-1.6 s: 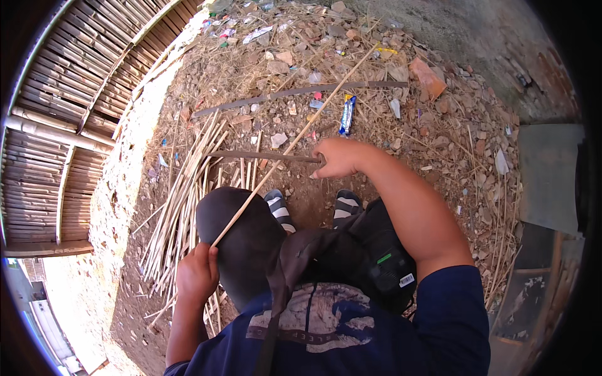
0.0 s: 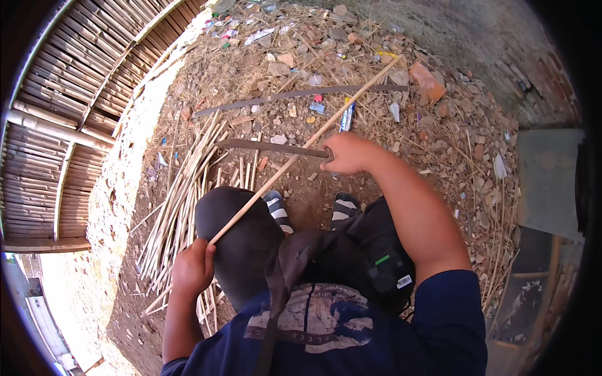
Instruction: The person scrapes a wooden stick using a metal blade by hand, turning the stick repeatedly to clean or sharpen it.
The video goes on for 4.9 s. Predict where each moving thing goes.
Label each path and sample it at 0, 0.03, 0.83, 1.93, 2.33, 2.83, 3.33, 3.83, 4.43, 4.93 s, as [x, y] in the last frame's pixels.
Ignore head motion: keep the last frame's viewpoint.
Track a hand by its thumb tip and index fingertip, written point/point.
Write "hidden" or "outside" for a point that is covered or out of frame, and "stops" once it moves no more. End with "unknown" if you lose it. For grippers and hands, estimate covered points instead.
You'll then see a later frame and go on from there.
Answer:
long metal blade with wooden handle: [277, 148] [279, 145] [280, 143] [324, 115] [286, 143] [274, 135] [270, 158] [279, 151] [307, 119] [292, 122]
long thin bamboo strip: [263, 189] [264, 188] [259, 186] [262, 181] [260, 186] [249, 162] [264, 166] [267, 175] [269, 178] [261, 165]
left hand: [211, 246]/[205, 250] [211, 246]/[205, 251] [210, 244]/[204, 249] [209, 242]/[204, 249] [216, 244]/[201, 251] [212, 242]/[206, 252] [205, 272]/[210, 287] [189, 283]/[200, 288] [197, 276]/[205, 280] [200, 266]/[198, 267]
right hand: [328, 164]/[330, 146] [326, 167]/[327, 150] [326, 166]/[328, 149] [335, 148]/[342, 133] [325, 169]/[328, 151] [318, 165]/[322, 149] [316, 178]/[318, 158] [324, 175]/[326, 152] [332, 155]/[340, 136] [325, 161]/[332, 144]

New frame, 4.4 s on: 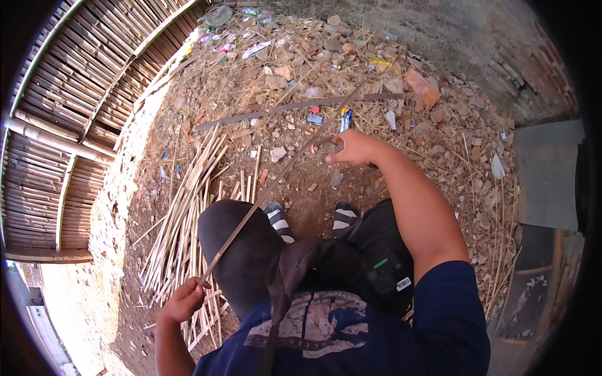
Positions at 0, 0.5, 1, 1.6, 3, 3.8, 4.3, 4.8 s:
long metal blade with wooden handle: [303, 132] [288, 135] [285, 132] [277, 159] [353, 84] [278, 145] [311, 104] [294, 131]
long thin bamboo strip: [269, 191] [261, 178] [263, 176] [264, 175] [280, 175] [267, 186] [270, 178] [270, 185]
left hand: [202, 287]/[209, 291] [204, 277]/[202, 278] [192, 284]/[192, 288] [196, 283]/[194, 290] [188, 291]/[186, 291] [210, 276]/[209, 284] stops
right hand: [328, 166]/[336, 146] [321, 171]/[328, 155] [321, 169]/[328, 153] [324, 181]/[326, 163] [345, 116]/[344, 121] [324, 170]/[331, 159] [333, 147]/[344, 143] [333, 165]/[340, 153]

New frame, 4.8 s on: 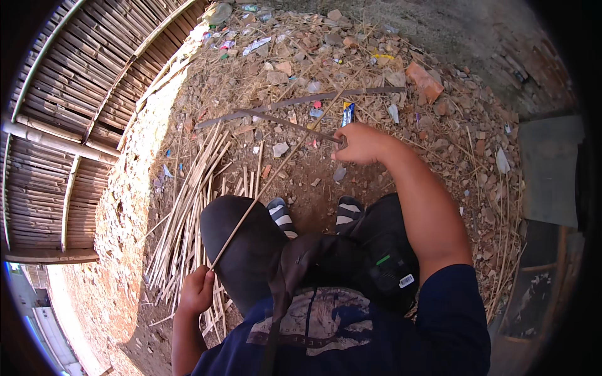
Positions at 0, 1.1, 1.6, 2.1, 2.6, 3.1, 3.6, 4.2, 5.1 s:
long metal blade with wooden handle: [293, 126] [302, 129] [316, 119] [301, 116] [284, 132] [297, 120] [301, 110] [290, 124] [275, 147]
long thin bamboo strip: [271, 180] [270, 183] [277, 188] [273, 188] [273, 187] [266, 179] [265, 178] [264, 180] [260, 188]
right hand: [333, 159]/[341, 147] [335, 160]/[336, 143] [337, 149]/[345, 143] [331, 156]/[342, 149] [328, 161]/[335, 146] [332, 157]/[338, 149] [335, 145]/[341, 136] [330, 158]/[334, 143] [321, 167]/[326, 153]

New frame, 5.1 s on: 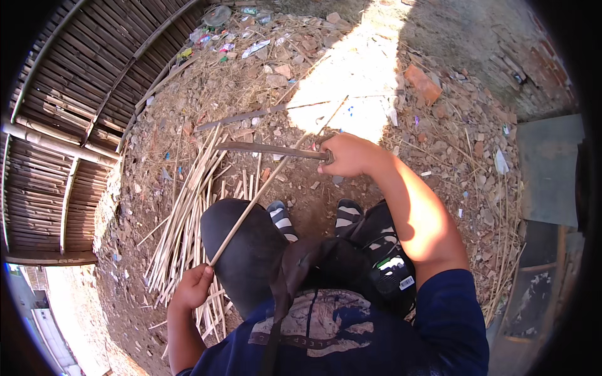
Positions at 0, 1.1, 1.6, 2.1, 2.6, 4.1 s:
long metal blade with wooden handle: [277, 150] [313, 114] [314, 114] [289, 137] [278, 158] [305, 118]
right hand: [323, 171]/[328, 157] [336, 154]/[340, 143] [339, 153]/[346, 140] [331, 168]/[335, 152] [327, 175]/[329, 154] [335, 157]/[343, 150]

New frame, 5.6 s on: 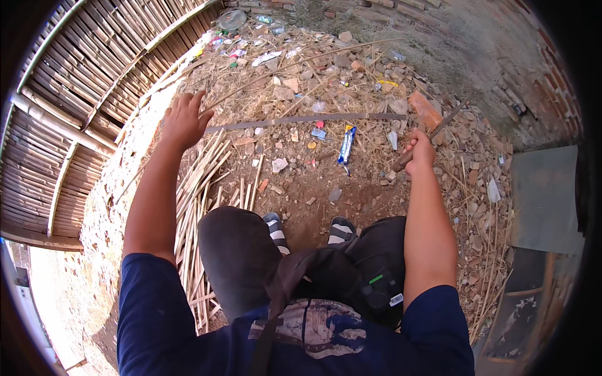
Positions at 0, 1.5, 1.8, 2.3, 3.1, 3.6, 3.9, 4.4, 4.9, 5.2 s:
long metal blade with wooden handle: [433, 133] [425, 126] [420, 126] [419, 126] [414, 125] [412, 123] [408, 121] [400, 117] [399, 119] [394, 113]
long thin bamboo strip: [235, 91] [282, 113] stops
long flat bamboo strip: hidden hidden hidden hidden [207, 221] [208, 242] [212, 248] [195, 255] [176, 253] [140, 202]
left hand: [209, 111]/[202, 92] [217, 273]/[201, 269] [215, 275]/[203, 271] [208, 259]/[205, 257] [220, 221]/[212, 203] [211, 251]/[204, 249] [212, 259]/[208, 259] [191, 269]/[187, 270] [176, 290]/[171, 289] [149, 251]/[143, 247]
right hand: [415, 128]/[414, 135] [408, 127]/[409, 136] [404, 125]/[406, 136] [403, 125]/[404, 135] [397, 127]/[399, 136] [395, 126]/[397, 134] [391, 125]/[392, 132] [381, 123]/[383, 131] [381, 129]/[382, 135] [376, 130]/[380, 134]

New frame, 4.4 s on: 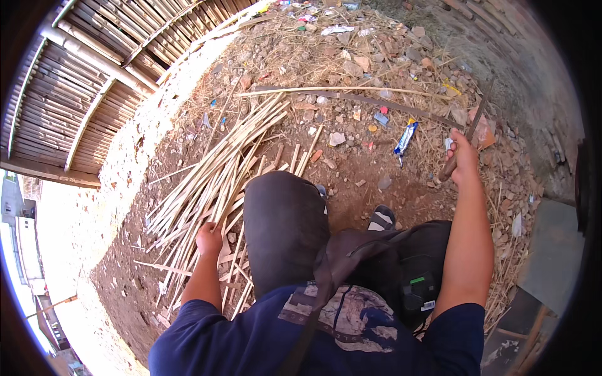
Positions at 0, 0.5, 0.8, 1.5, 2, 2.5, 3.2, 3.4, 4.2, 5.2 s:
long metal blade with wooden handle: [471, 130] [469, 131] [467, 124] [400, 105] [388, 117] [375, 128] [434, 105] [400, 118] [432, 105] [422, 100]
long flat bamboo strip: [226, 212] [208, 208] [184, 147] [319, 130] [389, 143] [387, 142] [392, 141] [391, 143] [395, 141] [398, 141]
left hand: [219, 227]/[214, 227] [200, 247]/[194, 245] [184, 203]/[177, 197] [282, 185]/[284, 186] [358, 179]/[352, 184] [360, 190]/[351, 186] [361, 196]/[352, 186] [361, 196]/[353, 187] [362, 195]/[353, 185] [363, 188]/[353, 189]
right hand: [454, 130]/[453, 137] [452, 134]/[451, 140] [449, 135]/[449, 140] [419, 151]/[426, 149] [413, 163]/[419, 155] [406, 168]/[412, 161] [424, 150]/[432, 153] [414, 164]/[422, 161] [423, 149]/[428, 147] [424, 155]/[428, 154]

